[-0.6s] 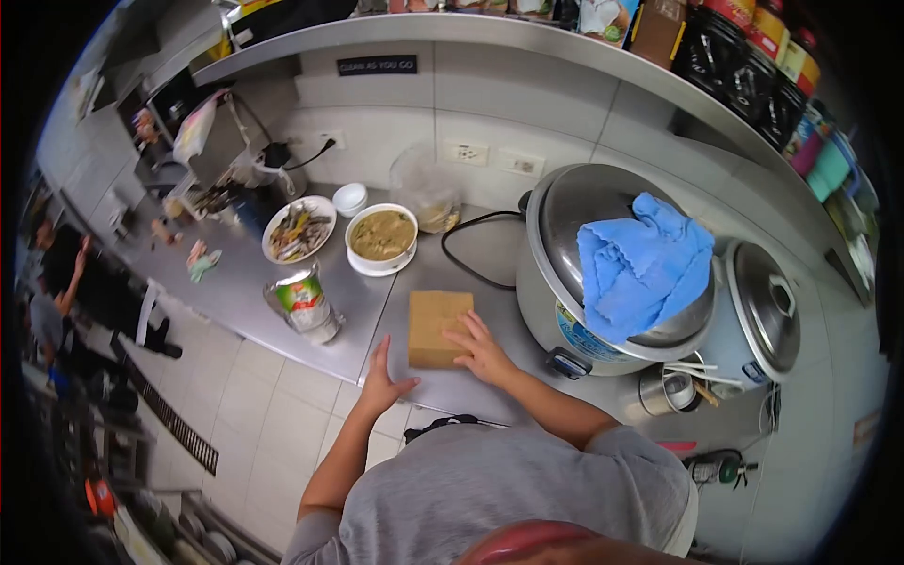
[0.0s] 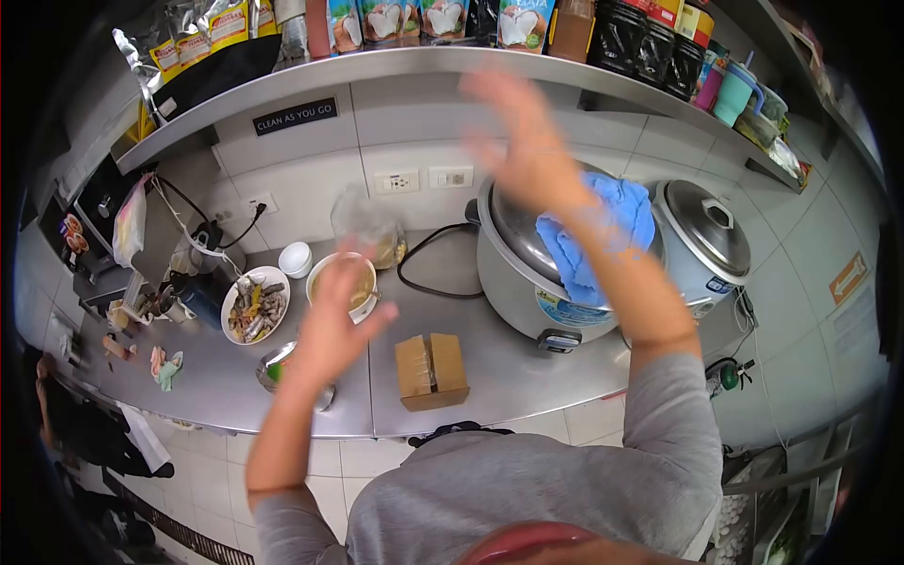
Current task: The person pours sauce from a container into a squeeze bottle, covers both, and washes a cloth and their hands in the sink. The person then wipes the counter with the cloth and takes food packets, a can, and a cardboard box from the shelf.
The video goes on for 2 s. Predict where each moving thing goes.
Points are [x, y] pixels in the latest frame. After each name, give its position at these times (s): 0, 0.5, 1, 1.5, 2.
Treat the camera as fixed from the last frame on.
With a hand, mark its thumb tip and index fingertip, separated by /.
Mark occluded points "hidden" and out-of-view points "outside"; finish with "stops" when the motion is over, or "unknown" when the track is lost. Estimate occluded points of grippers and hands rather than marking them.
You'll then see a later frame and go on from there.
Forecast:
bunch of blue Coco Mama pouches: [524, 24] outside [432, 6] hidden hidden
left hand: [390, 314]/[375, 250] outside outside unknown
right hand: [474, 144]/[470, 97] outside outside unknown

